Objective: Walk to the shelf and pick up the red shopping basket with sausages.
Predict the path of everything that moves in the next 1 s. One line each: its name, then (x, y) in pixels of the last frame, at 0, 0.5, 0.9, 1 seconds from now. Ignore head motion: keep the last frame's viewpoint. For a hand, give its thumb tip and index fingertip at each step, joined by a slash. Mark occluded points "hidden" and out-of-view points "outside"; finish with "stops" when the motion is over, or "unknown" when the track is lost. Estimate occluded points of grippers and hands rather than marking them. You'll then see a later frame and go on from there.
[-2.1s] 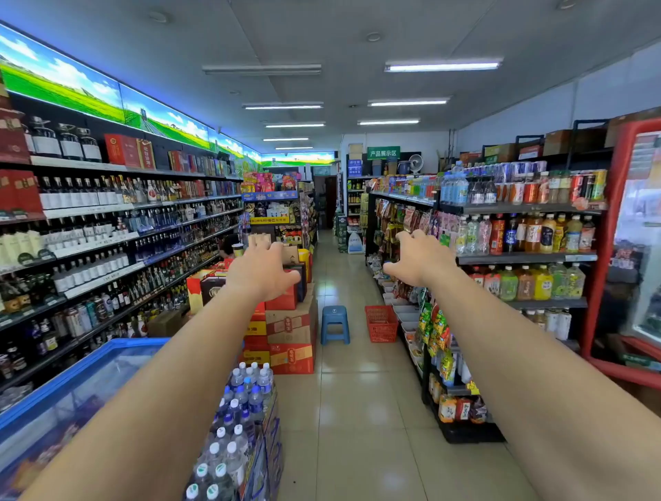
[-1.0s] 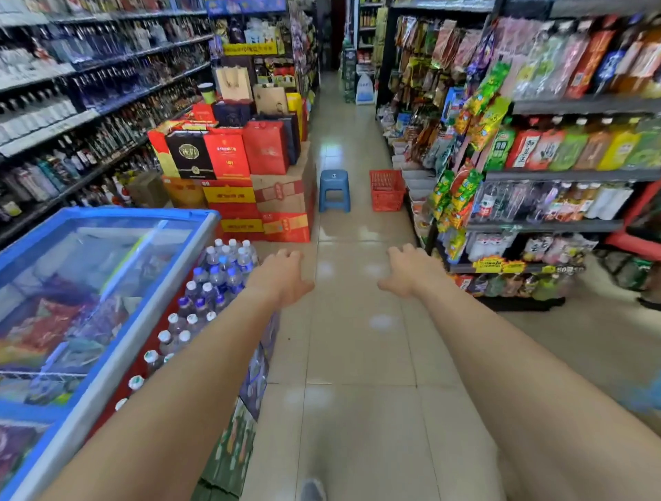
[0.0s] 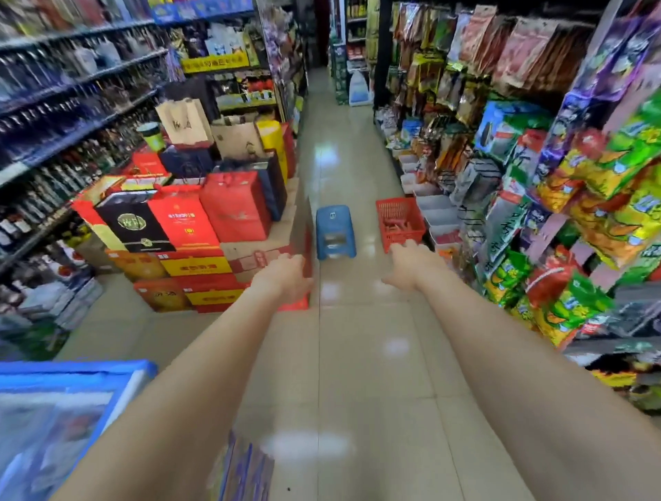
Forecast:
left hand: (313, 280)/(300, 265) (322, 197)/(315, 194) (331, 149)/(324, 147) (335, 147)/(329, 145)
right hand: (384, 279)/(396, 252) (364, 192)/(373, 180) (364, 147)/(372, 140) (367, 145)/(375, 138)

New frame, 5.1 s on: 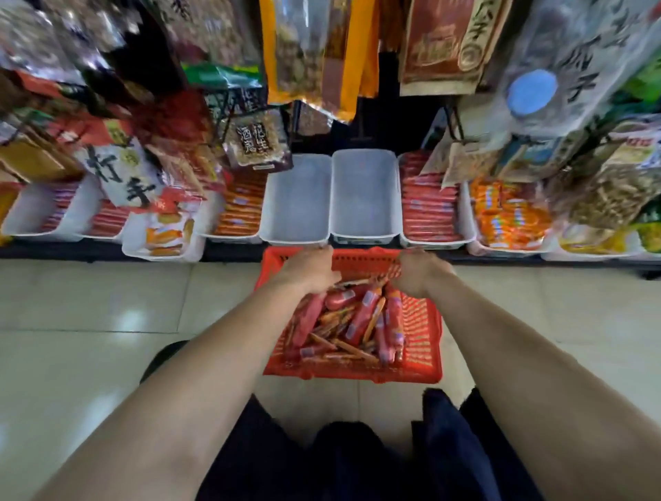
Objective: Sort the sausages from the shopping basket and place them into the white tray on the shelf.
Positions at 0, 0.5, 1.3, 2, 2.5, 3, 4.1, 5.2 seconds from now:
bunch of thin orange sausages: hidden hidden (377, 313) (367, 308) (384, 293) (377, 302) (346, 309) (379, 309)
left hand: (339, 273)/(328, 251) (348, 304)/(331, 286) (353, 311)/(348, 301) (348, 325)/(342, 311) (345, 330)/(350, 315) (337, 347)/(345, 338) (327, 312)/(331, 303) (344, 316)/(340, 311)
right hand: (384, 285)/(393, 267) (393, 324)/(403, 300) (385, 313)/(390, 307) (363, 318)/(375, 302) (382, 297)/(388, 295) (375, 307)/(380, 306) (343, 313)/(352, 306) (369, 306)/(377, 312)

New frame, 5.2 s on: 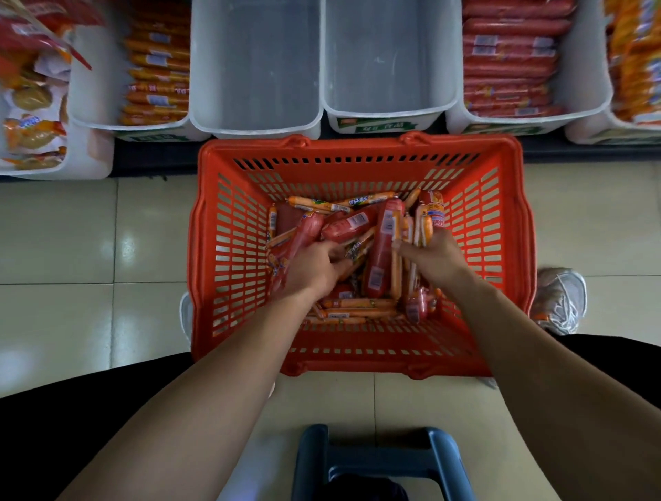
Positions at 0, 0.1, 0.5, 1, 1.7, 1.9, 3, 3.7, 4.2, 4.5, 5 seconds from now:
thick red sausage with printed label: (436, 229) (436, 229) (436, 229) (436, 229) (436, 229) (436, 229) (436, 229) (432, 230) (421, 231) (405, 197) (276, 60)
thick red sausage with barcodes: (383, 248) (383, 248) (383, 248) (383, 248) (383, 248) (383, 248) (383, 248) (383, 249) (383, 246) (340, 223) (168, 152)
bunch of thin orange sausages: (412, 248) (419, 246) (412, 250) (414, 246) (429, 53) (386, 64) (381, 100) stops
pair of thin orange sausages: (357, 248) (355, 251) (358, 251) (343, 234) (326, 88) (301, 80) (379, 83) stops
left hand: (352, 259)/(346, 249) (353, 277)/(349, 252) (355, 274)/(347, 251) (340, 250)/(332, 240) (322, 105)/(322, 100) (294, 88)/(296, 87) (365, 79)/(365, 66) (385, 260)/(364, 237) (401, 263)/(388, 242) (357, 253)/(338, 220) (188, 173)/(175, 157)
right hand: (395, 242)/(411, 255) (406, 240)/(423, 250) (397, 247)/(415, 262) (398, 234)/(423, 241) (405, 45)/(423, 43) (355, 56)/(374, 61) (463, 90)/(452, 85) (409, 250)/(438, 226) (411, 256)/(431, 229) (400, 235)/(407, 195) (273, 87)/(271, 23)

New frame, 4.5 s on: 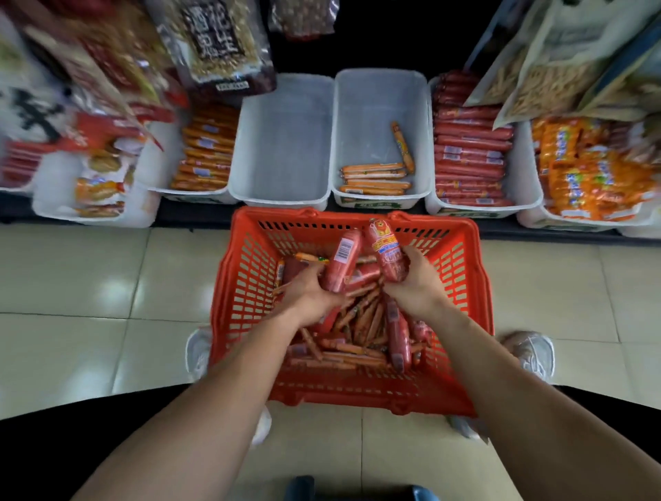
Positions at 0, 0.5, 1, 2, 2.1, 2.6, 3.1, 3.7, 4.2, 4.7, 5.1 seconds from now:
thick red sausage with printed label: (389, 256) (295, 154) (263, 162) stops
thick red sausage with barcodes: (338, 274) (216, 212) (211, 198) (297, 161) stops
thick red sausage with barcodes: (360, 276) (360, 276) (360, 276) (360, 276) (360, 276) (356, 273) (362, 279) (336, 293) (252, 198) (250, 160) (274, 155)
thick red sausage with printed label: (398, 329) (398, 329) (398, 329) (398, 329) (398, 329) (398, 329) (390, 317) (391, 309) (325, 193) (315, 163) (316, 165)
left hand: (350, 299)/(336, 271) (225, 228)/(215, 215) (218, 204)/(211, 197) (293, 217)/(292, 213) (311, 258)/(308, 254) (353, 283)/(347, 262) (356, 295)/(348, 273) (345, 316)/(328, 293) (258, 246)/(249, 226) (254, 177)/(246, 167) (278, 158)/(266, 157)
right hand: (385, 286)/(391, 255) (295, 173)/(298, 132) (265, 162)/(276, 155) (367, 219)/(362, 210) (377, 247)/(371, 238) (391, 309)/(409, 298) (384, 324)/(408, 307) (375, 314)/(400, 291) (298, 192)/(319, 186) (310, 172)/(317, 167) (327, 184)/(329, 176)

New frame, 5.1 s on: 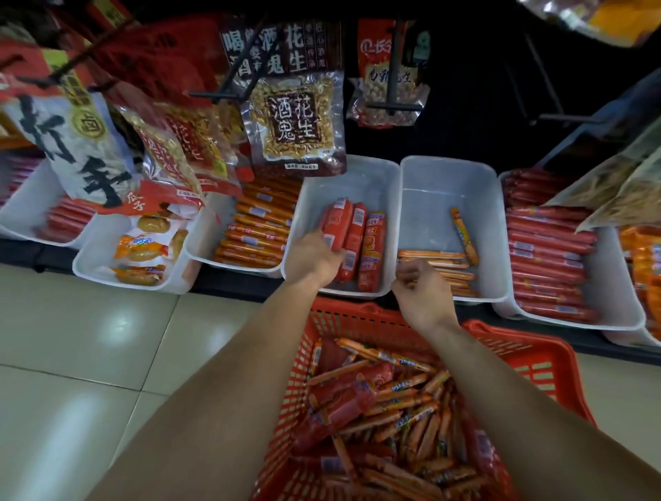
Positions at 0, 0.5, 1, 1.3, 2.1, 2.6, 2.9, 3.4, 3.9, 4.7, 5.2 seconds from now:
bunch of thin orange sausages: hidden hidden hidden hidden hidden hidden hidden (411, 388) (423, 400) (447, 398) (473, 381)
small bunch of thin orange sausages: hidden hidden hidden hidden hidden hidden hidden hidden (388, 429) (405, 414) (431, 417)
left hand: (343, 246)/(329, 241) (380, 385)/(374, 374) (403, 459)/(379, 407) (399, 491)/(380, 432) (373, 456)/(372, 446) (373, 455)/(367, 425) (383, 452)/(366, 390) (389, 446)/(368, 400) (397, 448)/(376, 412) (436, 425)/(425, 416) (457, 437)/(439, 393)
right hand: (396, 281)/(397, 271) (461, 368)/(461, 354) (430, 435)/(434, 386) (420, 463)/(413, 389) (415, 440)/(422, 405) (435, 428)/(430, 375) (420, 430)/(418, 363) (416, 407)/(415, 377) (421, 417)/(447, 416) (435, 413)/(447, 429) (438, 401)/(444, 385)

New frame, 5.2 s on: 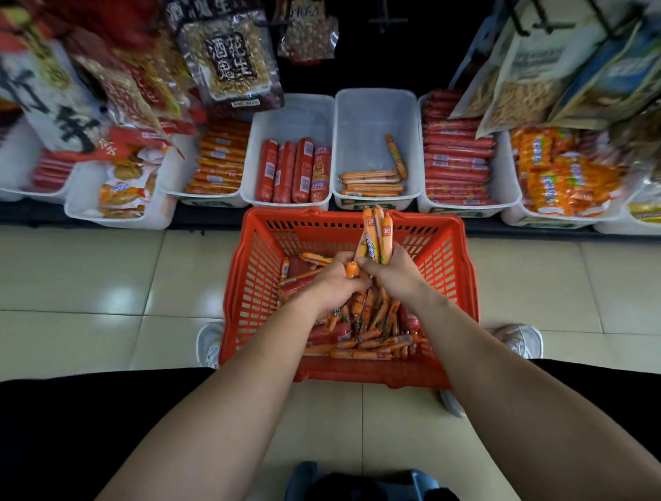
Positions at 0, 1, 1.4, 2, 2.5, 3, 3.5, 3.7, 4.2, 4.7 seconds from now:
bunch of thin orange sausages: (378, 241) (368, 255) (361, 254) (377, 228) (372, 164) (379, 172) stops
small bunch of thin orange sausages: (352, 271) (337, 276) (341, 284) (351, 254) (307, 207) (372, 151) (386, 184) (378, 180) stops
left hand: (370, 280)/(361, 258) (353, 244)/(349, 257) (356, 265)/(356, 261) (365, 242)/(362, 228) (320, 185)/(318, 175) (384, 141)/(391, 125) (381, 186)/(388, 162) (369, 185)/(369, 175) (350, 315)/(342, 304) (339, 350)/(339, 338)
right hand: (356, 258)/(364, 253) (351, 274)/(355, 265) (352, 275)/(356, 265) (369, 246)/(363, 242) (379, 176)/(376, 168) (438, 164)/(430, 165) (436, 188)/(431, 184) (425, 195)/(419, 190) (387, 297)/(387, 284) (369, 358)/(365, 323)

